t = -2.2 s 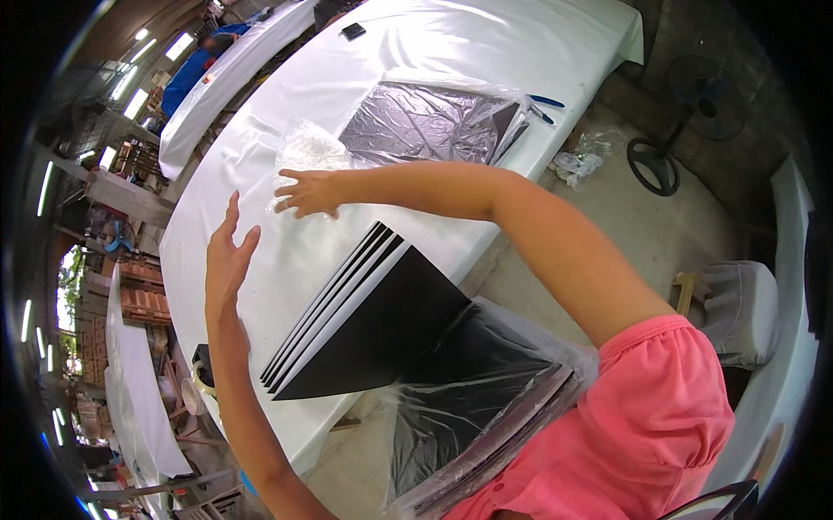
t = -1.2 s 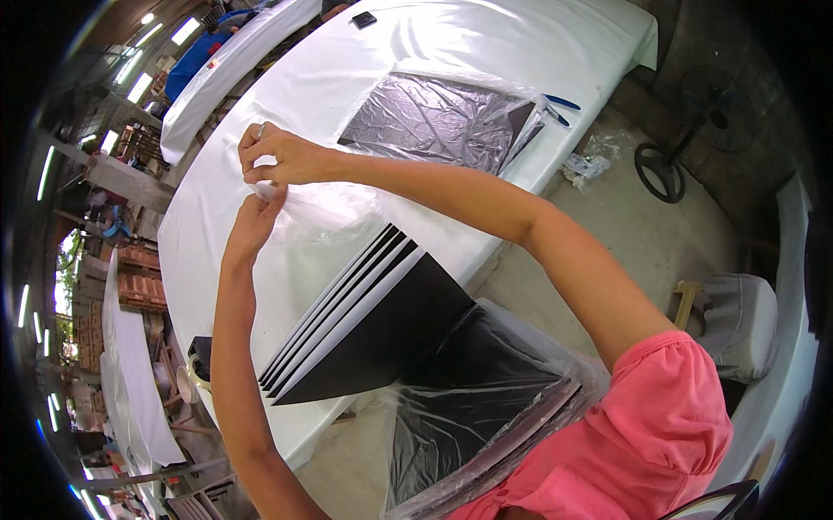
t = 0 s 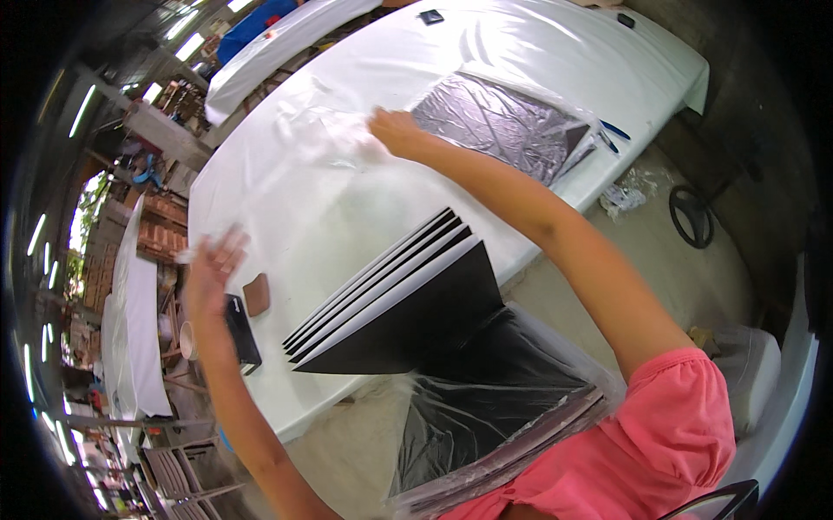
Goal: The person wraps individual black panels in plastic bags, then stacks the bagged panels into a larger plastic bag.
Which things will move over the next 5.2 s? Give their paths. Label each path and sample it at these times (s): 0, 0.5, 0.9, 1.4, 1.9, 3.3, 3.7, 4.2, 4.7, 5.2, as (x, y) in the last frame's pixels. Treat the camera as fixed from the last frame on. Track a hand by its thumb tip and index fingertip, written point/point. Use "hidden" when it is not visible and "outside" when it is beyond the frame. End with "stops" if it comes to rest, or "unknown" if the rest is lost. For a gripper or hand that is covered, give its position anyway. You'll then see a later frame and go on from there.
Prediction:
clear plastic bag: (311, 195) (321, 209) (334, 233) (237, 223) (345, 337) (431, 322) (438, 363) (476, 330) (532, 287) (524, 293)
pile of clear plastic bags: (338, 136) (339, 173) (365, 164) (363, 150) (372, 148) stops
left hand: (204, 237)/(222, 227) (334, 238)/(288, 214) (323, 209)/(317, 196) (150, 249)/(164, 208) (428, 408)/(471, 350) (391, 371)/(409, 355) (399, 459)/(292, 318) (452, 351)/(428, 282) (474, 378)/(473, 322) (442, 369)/(448, 335)
right hand: (382, 137)/(374, 130) (371, 192)/(369, 188) (367, 211)/(361, 209) (371, 188)/(352, 185) (412, 156)/(459, 204) (489, 277)/(471, 245) (479, 316)/(460, 289) (502, 267)/(494, 241) (471, 385)/(449, 379) (468, 404)/(444, 398)

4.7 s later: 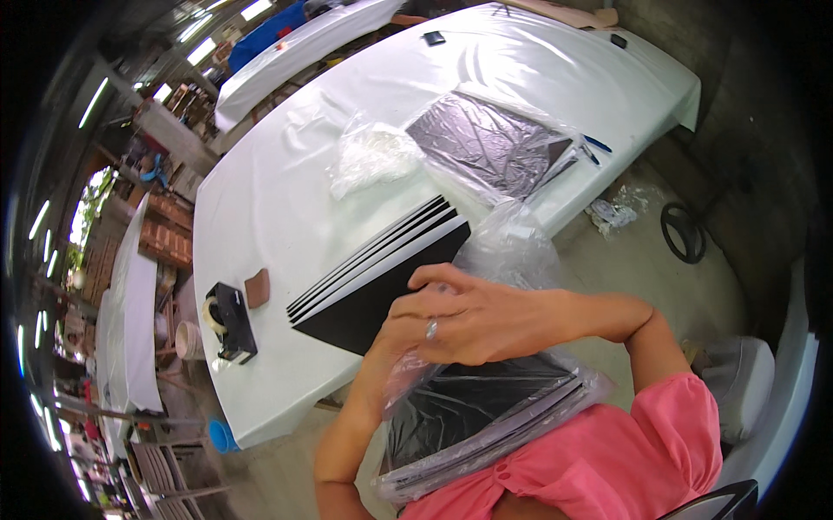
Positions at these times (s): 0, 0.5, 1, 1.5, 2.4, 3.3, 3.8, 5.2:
clear plastic bag: (501, 266) (511, 274) (484, 348) (443, 414) (336, 397) (451, 361) (473, 327) (341, 410)
black and white panel: (377, 299) (377, 299) (377, 299) (377, 299) (377, 299) (377, 299) (377, 299) (364, 383)
left hand: (449, 351)/(448, 297) (422, 348)/(431, 320) (384, 349)/(351, 286) (365, 424)/(365, 381) (375, 481)/(395, 434) (436, 455)/(470, 416) (456, 440)/(468, 411) (313, 442)/(284, 435)
right hand: (445, 353)/(424, 346) (443, 378)/(421, 370) (438, 352)/(443, 330) (516, 389)/(505, 378) (468, 331)/(467, 350) (632, 215)/(558, 171) (645, 233)/(575, 197) (495, 275)/(504, 266)

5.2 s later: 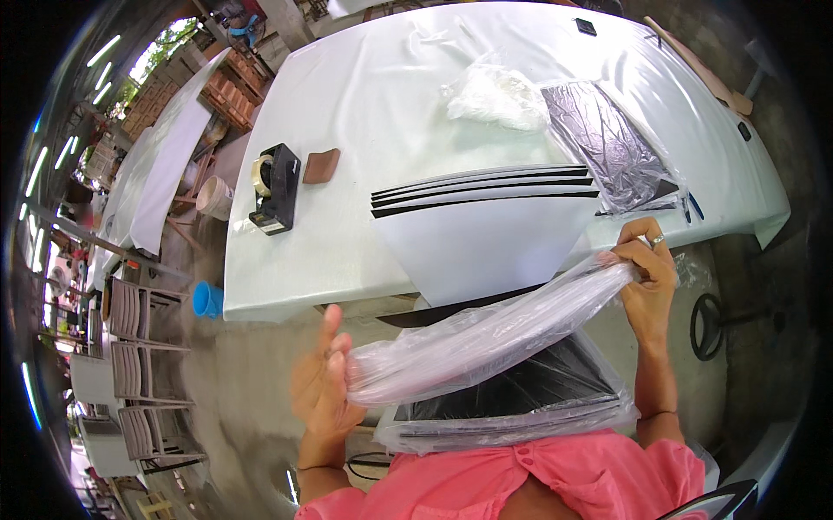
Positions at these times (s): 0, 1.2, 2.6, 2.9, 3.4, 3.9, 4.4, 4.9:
clear plastic bag: (488, 335) (497, 289) (491, 342) (505, 358) stops
clear plastic bag: hidden hidden hidden hidden hidden hidden (476, 105) (439, 37)
black and white panel: (469, 309) (493, 289) (492, 337) (504, 354) stops
pile of clear plastic bags: (495, 97) (495, 97) (495, 97) (495, 97) (495, 97) (505, 96) (500, 127) (472, 119)
left hand: (347, 353)/(330, 335) (392, 286)/(425, 271) (408, 323)/(407, 304) (343, 345)/(351, 313) (406, 168)/(407, 135) (429, 123)/(427, 98) (474, 84)/(452, 90) outside
right hand: (600, 265)/(612, 262) (591, 260)/(575, 242) (566, 285)/(563, 284) (627, 229)/(628, 231) (490, 113)/(492, 104) (476, 101)/(475, 99) (469, 77)/(477, 69) (483, 102)/(479, 94)

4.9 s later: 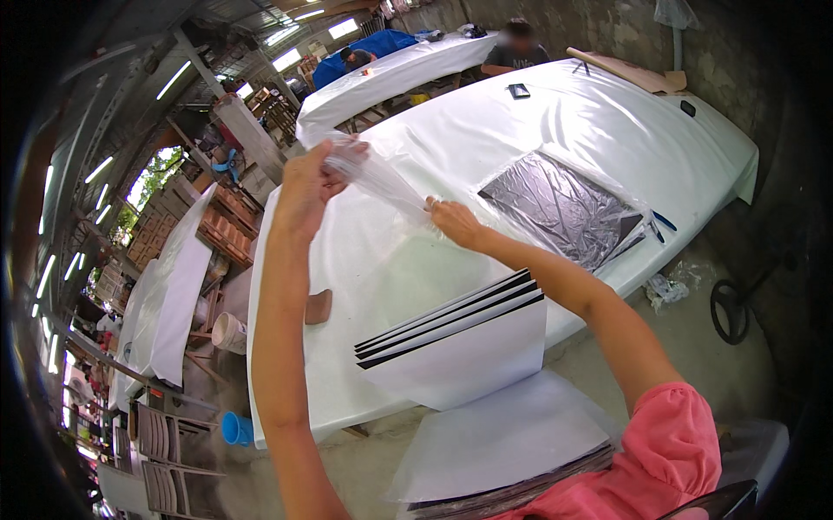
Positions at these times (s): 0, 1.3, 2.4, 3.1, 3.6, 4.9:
clear plastic bag: (377, 178) (385, 204) (427, 221) (434, 225) (365, 229) (428, 321)
left hand: (330, 139)/(358, 141) (338, 193)/(347, 170) (330, 243)/(326, 190) (372, 225)/(368, 180) (228, 237)/(230, 210) (343, 243)/(345, 190)
right hand: (437, 218)/(433, 211) (429, 174)/(435, 177) (444, 177)/(459, 208) (461, 229)/(457, 186) (498, 166)/(492, 163) (511, 404)/(500, 415)

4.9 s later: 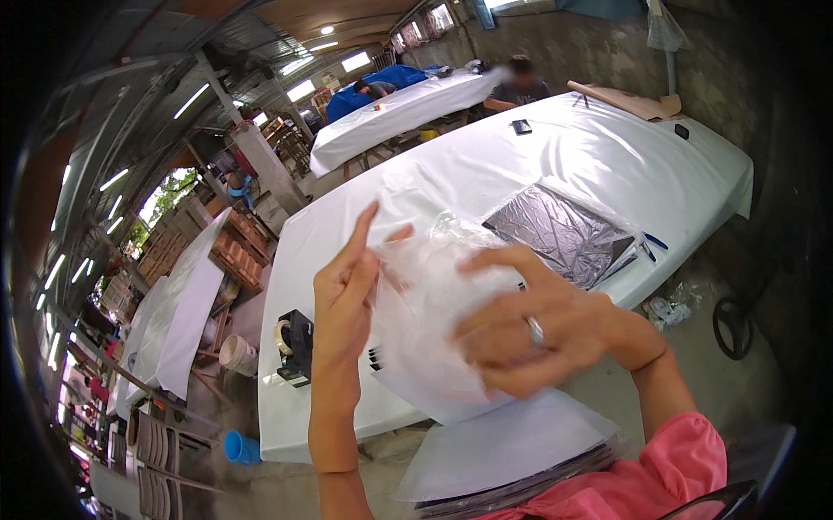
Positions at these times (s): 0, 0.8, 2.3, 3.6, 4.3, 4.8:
clear plastic bag: (436, 305) (507, 401) (473, 250) (635, 259) (518, 389) (470, 404)
black and white panel: (449, 383) (449, 383) (449, 383) (478, 345) (458, 348) (458, 348)
left hand: (372, 249)/(373, 210) (449, 402)/(445, 400) (403, 295)/(405, 258) (478, 411)/(494, 398) (512, 444)/(511, 361) (472, 433)/(474, 423)
right hand: (500, 367)/(489, 369) (514, 319)/(518, 315) (539, 101)/(534, 105) (697, 204)/(692, 186) (504, 423)/(505, 419) (519, 377)/(516, 379)

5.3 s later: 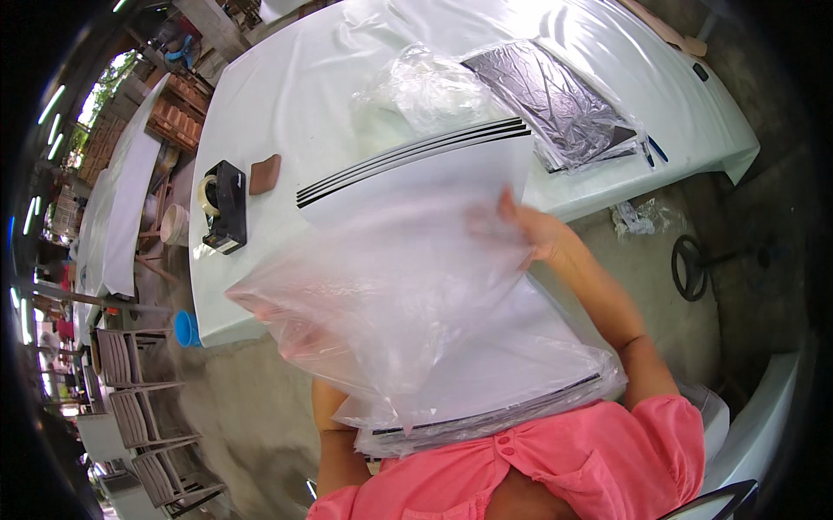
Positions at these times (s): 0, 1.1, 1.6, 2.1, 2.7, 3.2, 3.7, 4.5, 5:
clear plastic bag: (391, 299) (444, 289) (416, 290) (433, 264) (430, 264) (434, 286) (445, 267) (459, 276) (472, 356)
black and white panel: (423, 201) (423, 201) (423, 201) (429, 213) (428, 223) (433, 260) (445, 267) (459, 273) (468, 348)
left hand: (354, 304)/(360, 288) (419, 264)/(417, 243) (315, 293)/(328, 279) (338, 282)/(321, 254) (327, 273)/(308, 247) (308, 296)/(319, 292) (350, 303)/(351, 302) (375, 300)/(370, 271) (388, 306)/(376, 289)
right hand: (507, 198)/(480, 216) (498, 263)/(498, 254) (517, 242)/(501, 243) (552, 217)/(548, 149) (540, 210)/(556, 159) (562, 255)/(542, 232) (563, 226)/(532, 203) (531, 237)/(521, 234) (511, 260)/(510, 254)

